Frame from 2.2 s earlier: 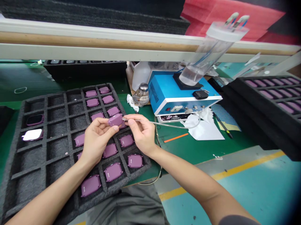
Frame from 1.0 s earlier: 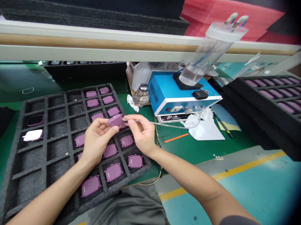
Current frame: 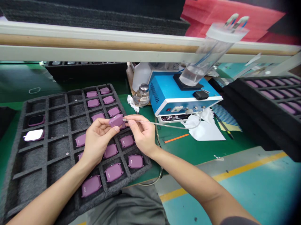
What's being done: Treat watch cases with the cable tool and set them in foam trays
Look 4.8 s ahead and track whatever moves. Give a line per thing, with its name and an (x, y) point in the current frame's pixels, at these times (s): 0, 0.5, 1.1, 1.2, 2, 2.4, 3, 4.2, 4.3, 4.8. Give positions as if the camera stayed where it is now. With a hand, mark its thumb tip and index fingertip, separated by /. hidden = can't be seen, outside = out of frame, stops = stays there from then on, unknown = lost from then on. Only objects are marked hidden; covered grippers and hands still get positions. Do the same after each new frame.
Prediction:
metal-tipped cable tool: (134, 121) (134, 121) (134, 120) (134, 121) (133, 128) (133, 130) (134, 126) (130, 127) stops
purple watch case: (117, 121) (117, 121) (117, 121) (116, 121) (83, 123) (79, 125) stops
purple watch case: (34, 135) (34, 135) (34, 135) (34, 135) (34, 135) (41, 143) (107, 119) (119, 126) stops
left hand: (122, 127)/(111, 124) (121, 127)/(112, 124) (122, 128)/(112, 124) (121, 128)/(112, 124) (81, 125)/(83, 118) (43, 142)/(47, 136) (106, 123)/(102, 112) (123, 131)/(120, 122) stops
right hand: (130, 121)/(126, 119) (130, 121)/(126, 119) (130, 121)/(126, 119) (130, 121)/(126, 120) (130, 127)/(127, 126) (130, 128)/(127, 127) (131, 125)/(127, 124) (128, 127)/(124, 125) stops

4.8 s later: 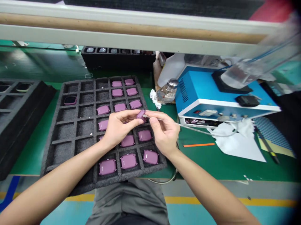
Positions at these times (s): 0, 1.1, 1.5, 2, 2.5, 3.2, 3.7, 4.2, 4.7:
purple watch case: (141, 115) (141, 113) (141, 113) (141, 113) (141, 113) (141, 112) (140, 114) (101, 99) (102, 96)
left hand: (146, 121)/(142, 112) (147, 118)/(141, 109) (147, 118)/(141, 109) (148, 118)/(141, 109) (146, 118)/(141, 109) (147, 118)/(140, 109) (142, 116)/(140, 109) (100, 98)/(107, 93) (73, 103)/(78, 98)

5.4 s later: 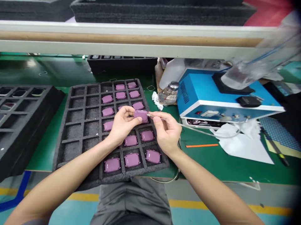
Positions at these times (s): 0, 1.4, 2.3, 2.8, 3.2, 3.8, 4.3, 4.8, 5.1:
purple watch case: (142, 116) (141, 115) (148, 112) stops

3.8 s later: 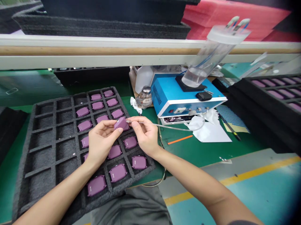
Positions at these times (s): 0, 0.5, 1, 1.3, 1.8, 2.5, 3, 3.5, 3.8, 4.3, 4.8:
metal-tipped cable tool: (137, 122) (137, 122) (137, 123) (137, 123) (137, 122) (137, 122) (137, 122) (138, 120) (138, 114) (148, 134) (165, 167)
purple watch case: (122, 124) (122, 124) (122, 124) (122, 124) (122, 124) (122, 124) (122, 124) (84, 104) (81, 107) (84, 118) (84, 118)
black foam tray of purple cases: (85, 144) (85, 144) (85, 144) (85, 144) (85, 144) (85, 144) (85, 144) (85, 144) (85, 144) (85, 166) (68, 212)
left hand: (124, 129)/(117, 123) (125, 129)/(117, 123) (125, 129)/(117, 123) (125, 129)/(117, 123) (125, 129)/(117, 123) (125, 129)/(117, 124) (125, 129)/(118, 123) (83, 109)/(83, 103) (76, 108)/(76, 102) (27, 178)/(34, 181) outside
right hand: (133, 123)/(130, 121) (133, 123)/(130, 121) (133, 122)/(130, 121) (133, 123)/(130, 122) (133, 123)/(130, 122) (133, 122)/(130, 122) (133, 123)/(130, 122) (134, 122)/(133, 120) (128, 127)/(131, 119) (120, 136)/(121, 136) (125, 165)/(122, 159)

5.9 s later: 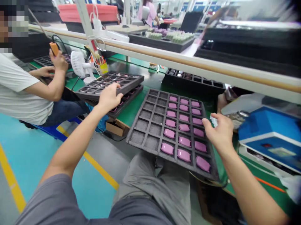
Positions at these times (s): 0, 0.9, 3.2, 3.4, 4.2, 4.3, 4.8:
metal-tipped cable tool: (220, 139) (220, 139) (220, 139) (221, 137) (223, 129) (244, 123) (224, 126)
black foam tray full of dark watch cases: (123, 103) (123, 103) (114, 93) (115, 92) (125, 86) stops
purple watch case: hidden hidden (118, 109) (118, 109) (121, 106) (122, 106) (186, 109)
right hand: (201, 118)/(205, 115) (123, 86)/(126, 85) unknown

